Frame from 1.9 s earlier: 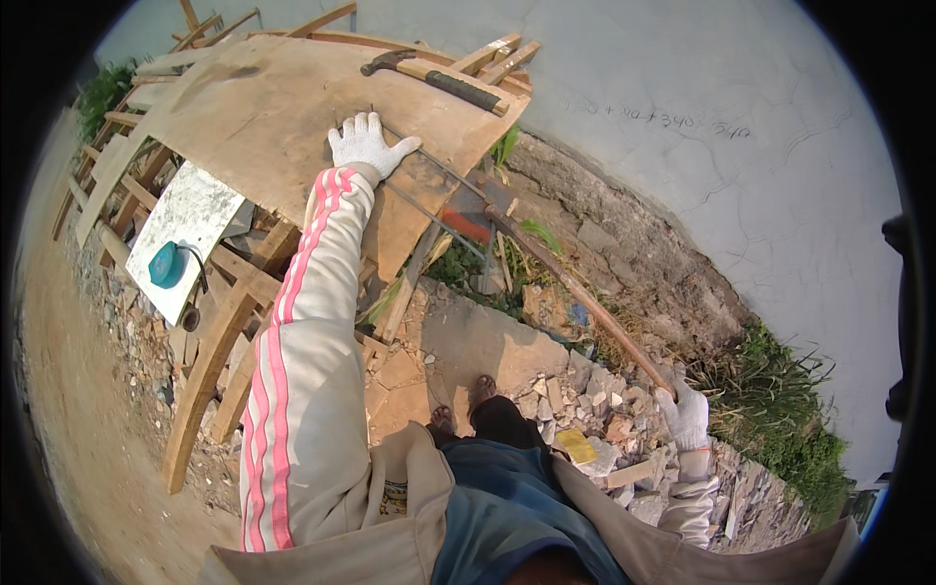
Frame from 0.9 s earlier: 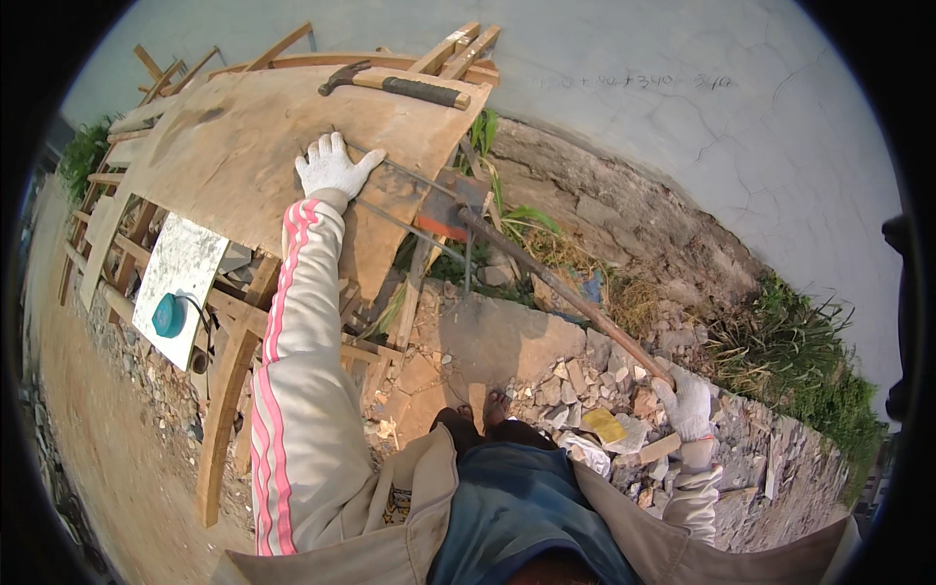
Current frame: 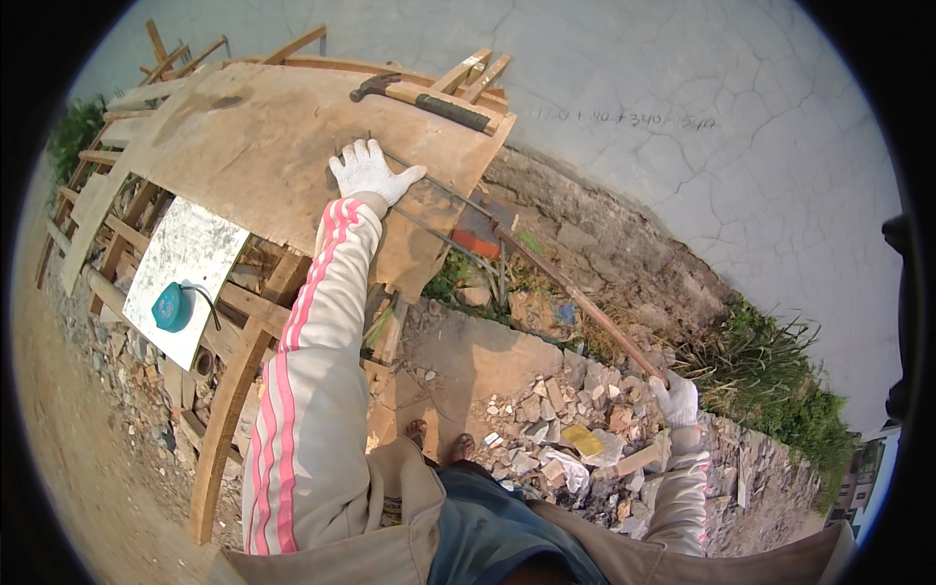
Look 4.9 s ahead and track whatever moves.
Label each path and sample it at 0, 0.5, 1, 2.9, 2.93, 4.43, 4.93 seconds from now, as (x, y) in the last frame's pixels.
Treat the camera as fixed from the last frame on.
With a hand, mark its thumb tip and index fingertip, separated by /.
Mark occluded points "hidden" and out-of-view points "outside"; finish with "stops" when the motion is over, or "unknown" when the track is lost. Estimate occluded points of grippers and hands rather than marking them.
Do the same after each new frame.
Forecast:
long rusty rebar bending bar: (582, 301) (587, 303) (585, 306) (558, 350) (559, 346) (561, 233) (536, 245)
bent rebar loop (stirrup): (426, 208) (423, 206) (424, 205) (431, 201) (430, 201) (427, 166) (419, 200)
left hand: (420, 170)/(367, 140) (418, 170)/(366, 139) (418, 170)/(367, 139) (425, 170)/(372, 140) (424, 170)/(372, 141) (418, 174)/(425, 160) (441, 251)/(437, 233)
right hand: (651, 377)/(667, 385) (652, 376)/(663, 373) (651, 382)/(664, 385) (587, 457)/(600, 466) (587, 456)/(600, 465) (534, 235)/(533, 241) (518, 242)/(524, 256)

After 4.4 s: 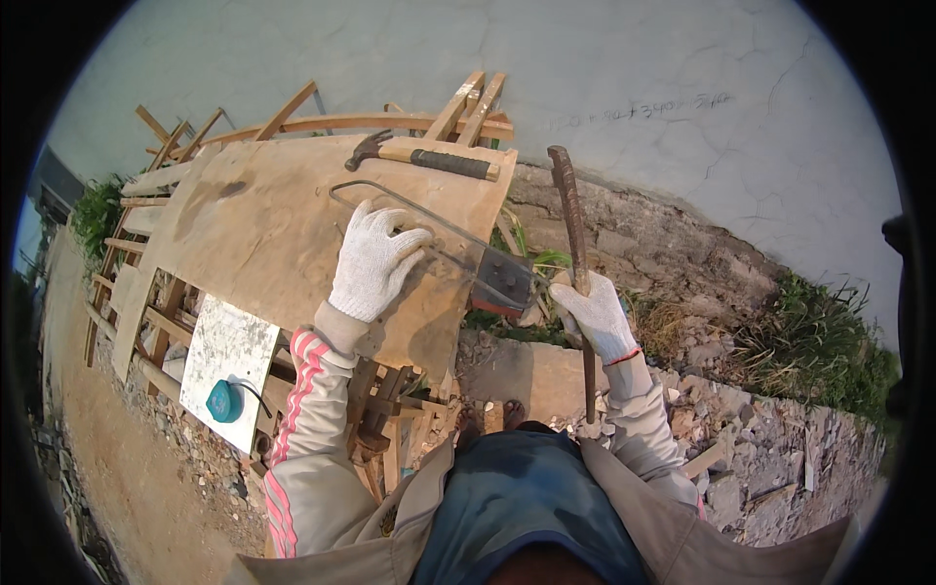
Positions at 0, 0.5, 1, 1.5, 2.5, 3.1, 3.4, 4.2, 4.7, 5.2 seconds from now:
long rusty rebar bending bar: (581, 281) (562, 289) (562, 287) (565, 297) (556, 296) (557, 294) (583, 288) (618, 262) (612, 243) (613, 247)
bent rebar loop (stirrup): (427, 246) (432, 271) (431, 270) (428, 269) (429, 272) (433, 271) (440, 273) (437, 281) (433, 282) (429, 284)
left hand: (420, 255)/(423, 240) (462, 320)/(456, 302) (510, 344)/(495, 344) (487, 324)/(483, 304) (398, 280)/(382, 264) (438, 266)/(408, 246) (430, 244)/(393, 231) (416, 234)/(359, 221) stops
right hand: (553, 289)/(554, 293) (542, 291)/(551, 302) (543, 294)/(554, 303) (543, 295)/(553, 296) (535, 288)/(545, 288) (533, 290)/(546, 282) (566, 295)/(576, 286) (611, 278)/(618, 271) (597, 266)/(601, 253) (604, 270)/(610, 253)

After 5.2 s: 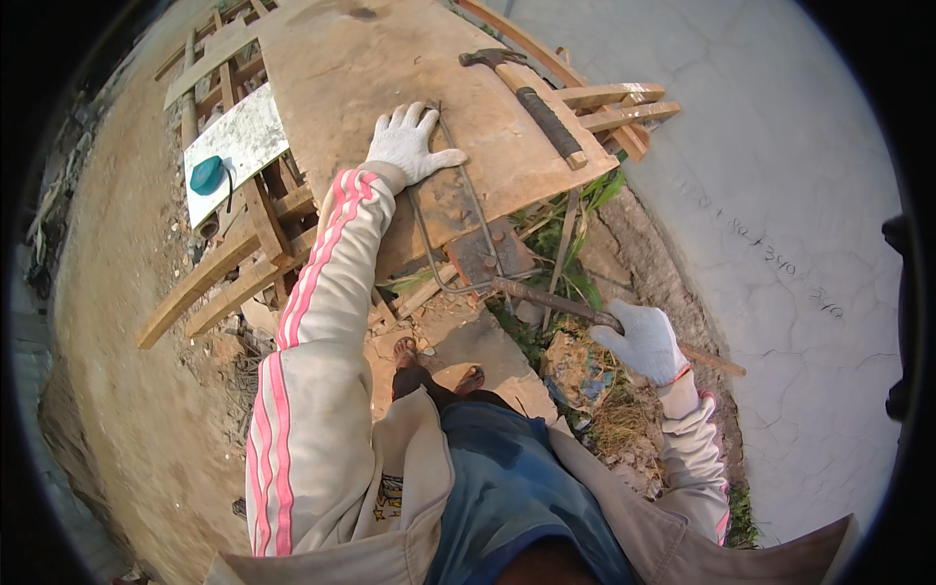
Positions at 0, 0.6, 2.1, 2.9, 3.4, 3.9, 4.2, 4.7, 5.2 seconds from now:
long rusty rebar bending bar: (624, 325) (600, 334) (526, 400) (534, 413) (492, 418) (511, 422) (500, 418) (503, 417) (495, 424)
bent rebar loop (stirrup): (445, 208) (437, 202) (455, 191) (465, 193) (479, 198) stops
left hand: (463, 156)/(431, 109) (460, 156)/(432, 109) (473, 151)/(442, 106) (476, 153)/(447, 109) (485, 157)/(454, 112) stops
right hand: (597, 335)/(618, 327) (674, 385)/(686, 383) (517, 504)/(533, 507) (518, 525)/(528, 531) (431, 532)/(437, 548) (458, 536)/(464, 545) (441, 524)/(444, 533) (450, 527)/(454, 537) (435, 531)/(437, 544)

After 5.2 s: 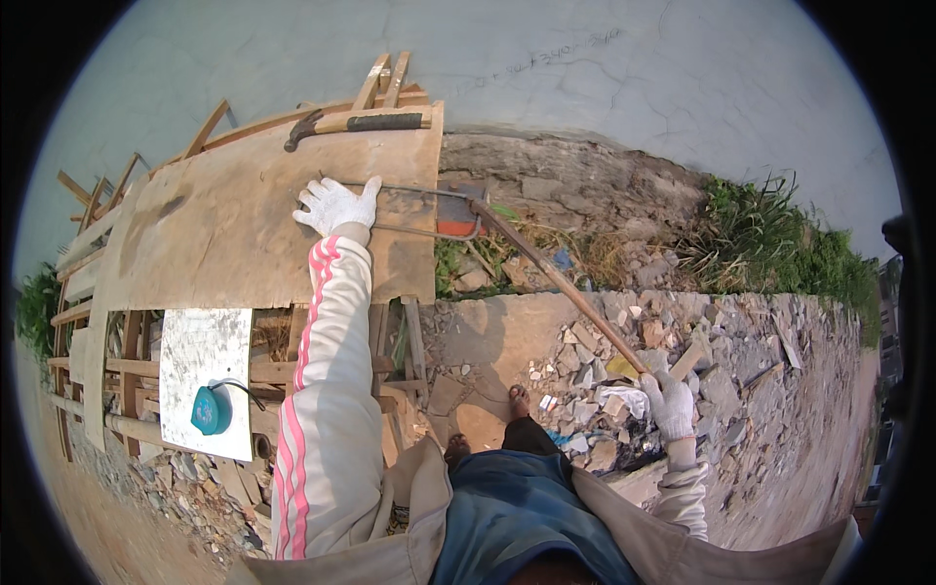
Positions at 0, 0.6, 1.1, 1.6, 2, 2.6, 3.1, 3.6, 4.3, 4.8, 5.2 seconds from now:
long rusty rebar bending bar: (572, 292) (568, 291) (555, 299) (566, 301) (564, 308) (556, 306) (538, 326) (555, 313) (540, 325) (499, 338) (476, 340)
right hand: (642, 377)/(653, 388) (639, 389)/(647, 399) (628, 390)/(629, 402) (650, 389)/(648, 408) (648, 404)/(650, 426) (629, 409)/(633, 430) (595, 445)/(588, 467) (627, 426)/(622, 449) (592, 448)/(588, 467) (511, 473)/(502, 492) (458, 473)/(453, 492)

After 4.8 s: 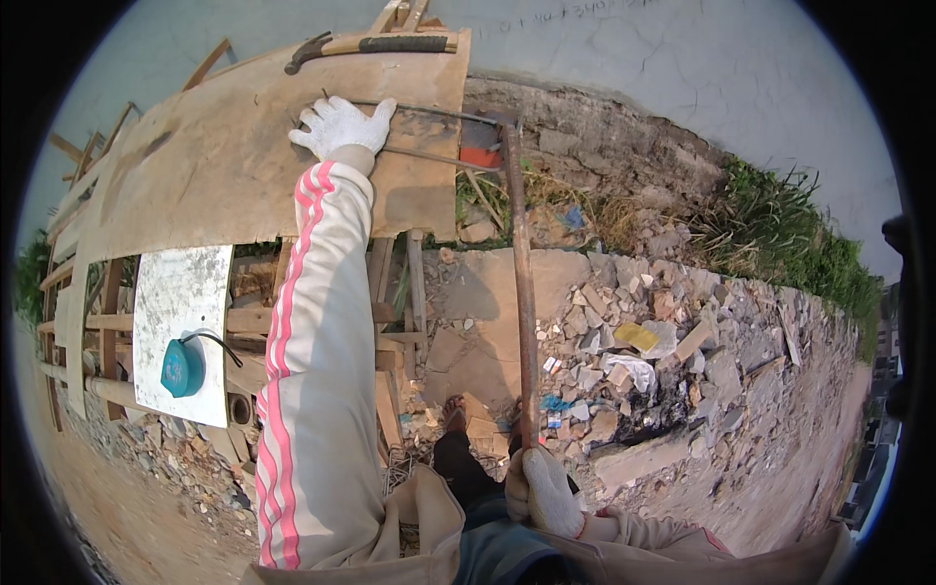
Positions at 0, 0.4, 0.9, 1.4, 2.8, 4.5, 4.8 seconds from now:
long rusty rebar bending bar: (524, 290) (498, 290) (537, 294) (784, 261) (548, 72) (523, 221) (518, 217)
bent rebar loop (stirrup): (405, 132) (407, 129) (406, 130) (402, 131) (426, 121) (403, 155) (413, 138)
left hand: (388, 104)/(329, 103) (392, 107)/(336, 103) (377, 102)/(347, 99) (499, 173)/(478, 150) (460, 107)/(455, 124) (421, 192)/(419, 185) (422, 160)/(417, 171)
right hand: (528, 450)/(516, 470) (467, 447)/(460, 469) (521, 466)/(524, 479) (663, 355)/(664, 360) (528, 79)/(527, 80) (502, 230)/(503, 217) (502, 226)/(509, 216)

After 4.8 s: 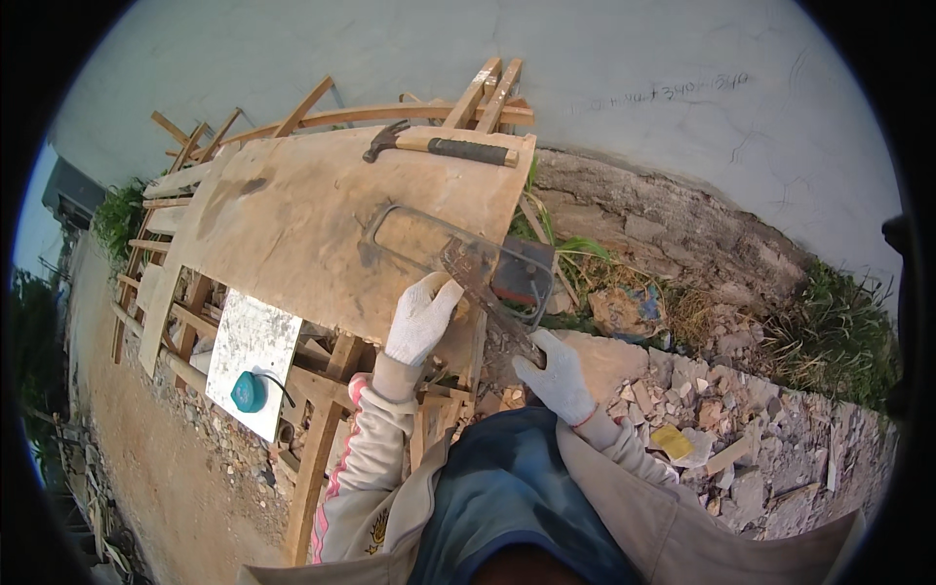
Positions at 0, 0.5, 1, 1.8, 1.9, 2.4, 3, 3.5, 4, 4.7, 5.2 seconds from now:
long rusty rebar bending bar: (532, 352) (550, 336) (541, 317) (552, 320) (553, 321) (551, 317) (586, 352) (584, 377) (591, 369) (603, 367) (602, 367)
left hand: (457, 289)/(457, 292) (424, 248)/(411, 226) (414, 244)/(395, 223) (436, 244)/(406, 218) (440, 243)/(407, 216) (449, 236)/(412, 205) (449, 230)/(413, 202) (446, 234)/(408, 204) (442, 236)/(405, 203) (451, 245)/(436, 217) (534, 349)/(523, 314)
right hand: (515, 360)/(526, 349) (533, 334)/(549, 319) (525, 313)/(532, 300) (536, 309)/(541, 308) (535, 312)/(540, 310) (535, 310)/(543, 315) (574, 343)/(576, 354) (581, 385)/(582, 396) (585, 378)/(592, 380) (598, 365)/(607, 375) (594, 365)/(603, 372)

